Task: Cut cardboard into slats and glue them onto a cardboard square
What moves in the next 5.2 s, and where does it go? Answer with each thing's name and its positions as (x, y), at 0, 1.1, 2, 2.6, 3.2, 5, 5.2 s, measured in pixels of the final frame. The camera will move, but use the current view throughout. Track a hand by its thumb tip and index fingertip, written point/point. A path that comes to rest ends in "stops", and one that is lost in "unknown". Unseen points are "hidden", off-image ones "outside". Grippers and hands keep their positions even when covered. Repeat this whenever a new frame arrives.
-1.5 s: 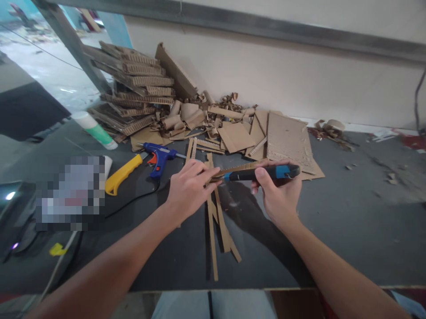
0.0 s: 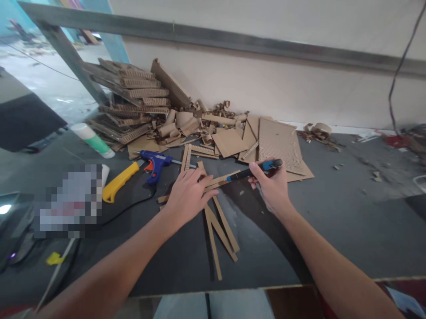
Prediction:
black and blue utility knife: (253, 171) (257, 170) (254, 169) (250, 171) (250, 170) (269, 165) (250, 170)
corrugated cardboard slat: (200, 186) (180, 185) (181, 179) (180, 187) (179, 189) stops
flat cardboard liner strip: hidden (176, 195) (180, 183) (180, 192) stops
left hand: (215, 190)/(211, 178) (213, 186)/(219, 174) (206, 182)/(208, 172) (214, 185)/(210, 178) stops
right hand: (251, 164)/(266, 164) (265, 159)/(268, 166) (256, 162)/(268, 165) (251, 163)/(264, 165) (253, 160)/(262, 164) (268, 155)/(277, 161) (254, 161)/(266, 165)

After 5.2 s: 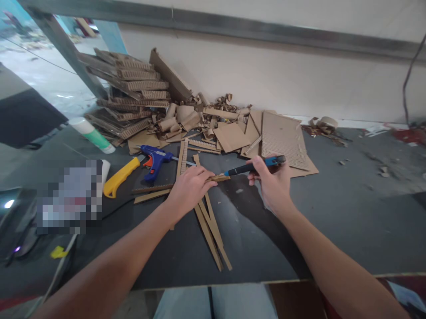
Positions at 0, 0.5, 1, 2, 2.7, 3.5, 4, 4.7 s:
black and blue utility knife: (253, 166) (273, 160) (250, 168) (257, 166) (280, 160) (260, 166) (279, 160) (270, 181)
corrugated cardboard slat: (178, 184) (178, 186) (178, 186) (182, 185) (182, 188) (185, 187) (188, 186) (193, 168)
flat cardboard liner strip: (181, 189) (182, 188) (182, 188) (185, 188) (189, 189) (188, 190) (188, 188) (197, 188)
left hand: (215, 183)/(214, 177) (215, 183)/(213, 177) (215, 184)/(212, 176) (216, 183)/(214, 176) (218, 183)/(216, 178) (218, 184)/(220, 182) (217, 184)/(218, 184) (204, 172)/(204, 160)
right hand: (258, 156)/(269, 160) (272, 150)/(286, 154) (251, 160)/(268, 160) (256, 158)/(272, 158) (278, 149)/(298, 153) (260, 155)/(276, 159) (275, 150)/(296, 154) (263, 155)/(270, 155)

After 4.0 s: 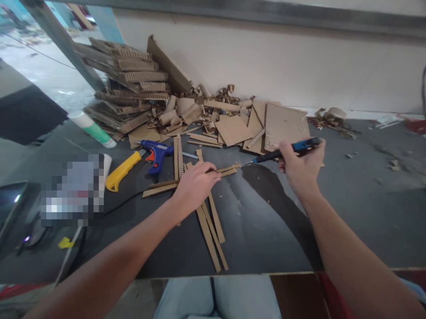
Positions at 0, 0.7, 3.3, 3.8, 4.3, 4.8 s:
black and blue utility knife: (284, 152) (275, 173) (279, 170) stops
cardboard square: (233, 130) (233, 130) (233, 126) (231, 132) (219, 179) (221, 195)
corrugated cardboard slat: (189, 179) (193, 161) (183, 163) (186, 165) (187, 162) (187, 159)
flat cardboard liner strip: (190, 182) (198, 181) (173, 196) stops
left hand: (219, 177)/(219, 178) (206, 165)/(205, 153) (202, 174)/(194, 167) (215, 123)/(208, 125) (226, 152)/(223, 155) (200, 168)/(190, 166)
right hand: (279, 142)/(301, 145) (267, 147)/(273, 148) (252, 120)/(247, 117) (245, 131)/(248, 124) (233, 165)/(226, 154) (238, 180)/(238, 172)

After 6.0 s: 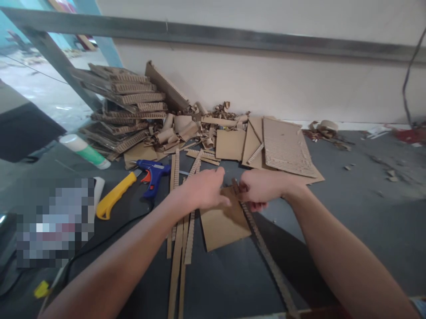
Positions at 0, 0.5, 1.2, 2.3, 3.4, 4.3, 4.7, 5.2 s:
cardboard square: (224, 220) (220, 212) (219, 163) (228, 167) (219, 162) (218, 163) (217, 163) (218, 181)
corrugated cardboard slat: (262, 244) (266, 229) (266, 188) (269, 155) (255, 139) (254, 143) (255, 144) (253, 150)
left hand: (230, 205)/(223, 184) (229, 192)/(220, 187) (218, 148)/(218, 140) (225, 153)/(221, 146) (212, 141)/(206, 138) (209, 141)/(205, 137) (209, 141)/(203, 139) (217, 156)/(212, 152)
right hand: (243, 202)/(255, 209) (238, 194)/(248, 198) (236, 150)/(225, 149) (235, 149)/(227, 150) (256, 142)/(248, 140) (254, 147)/(248, 147) (253, 149)/(246, 148) (255, 151)/(249, 154)

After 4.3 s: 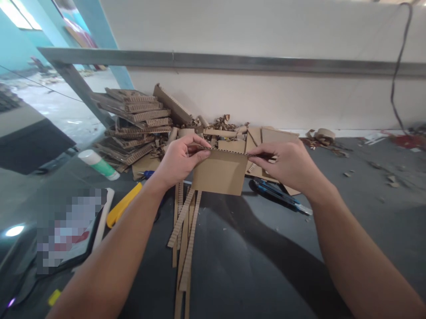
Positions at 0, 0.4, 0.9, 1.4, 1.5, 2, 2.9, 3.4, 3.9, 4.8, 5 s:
black and blue utility knife: (278, 194) (278, 194) (278, 194) (278, 194) (278, 194) (278, 194) (283, 163) (245, 191) (231, 205) stops
cardboard square: (220, 173) (220, 173) (221, 189) (222, 203) stops
corrugated cardboard slat: (252, 156) (252, 157) (251, 161) (240, 171) (239, 171) (229, 163) (213, 185) (209, 185) (204, 183) (206, 185) (205, 187)
left hand: (212, 153)/(208, 150) (212, 154)/(206, 151) (220, 166)/(215, 162) (232, 177)/(233, 186) (233, 180)/(234, 186) (218, 171)/(216, 176) (201, 195)/(201, 194) (202, 194)/(201, 194) (201, 192)/(199, 193) (202, 194)/(201, 196) (202, 194)/(201, 197)
right hand: (254, 158)/(248, 158) (252, 160)/(246, 159) (255, 161)/(250, 164) (236, 178)/(233, 183) (236, 179)/(233, 184) (269, 170)/(267, 173) (301, 162)/(299, 160) (248, 206)/(256, 195) (242, 217)/(226, 200) (237, 214)/(227, 195) (238, 214)/(226, 195)

